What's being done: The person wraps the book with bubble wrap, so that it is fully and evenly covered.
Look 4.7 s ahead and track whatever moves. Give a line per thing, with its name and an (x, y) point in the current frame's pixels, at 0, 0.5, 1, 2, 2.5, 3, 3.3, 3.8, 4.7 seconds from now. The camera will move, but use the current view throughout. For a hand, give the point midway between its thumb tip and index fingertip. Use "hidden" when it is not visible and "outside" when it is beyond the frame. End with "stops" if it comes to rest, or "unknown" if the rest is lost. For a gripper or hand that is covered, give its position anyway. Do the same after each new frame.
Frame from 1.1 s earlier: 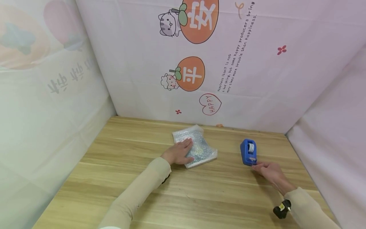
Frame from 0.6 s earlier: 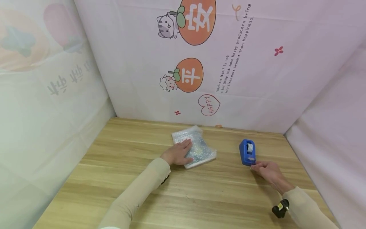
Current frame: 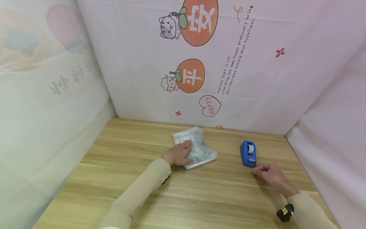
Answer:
piece of clear tape: (253, 169) (249, 168) (227, 162) (199, 152) (198, 152) stops
right hand: (258, 171) (253, 172) (231, 162) (204, 152) (202, 152) (203, 153) (203, 151) stops

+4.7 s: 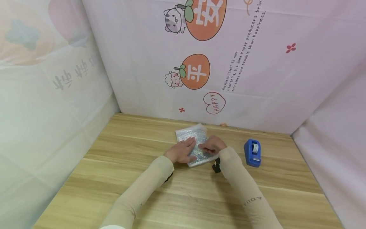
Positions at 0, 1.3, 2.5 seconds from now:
right hand: (205, 149) (208, 150) (209, 155)

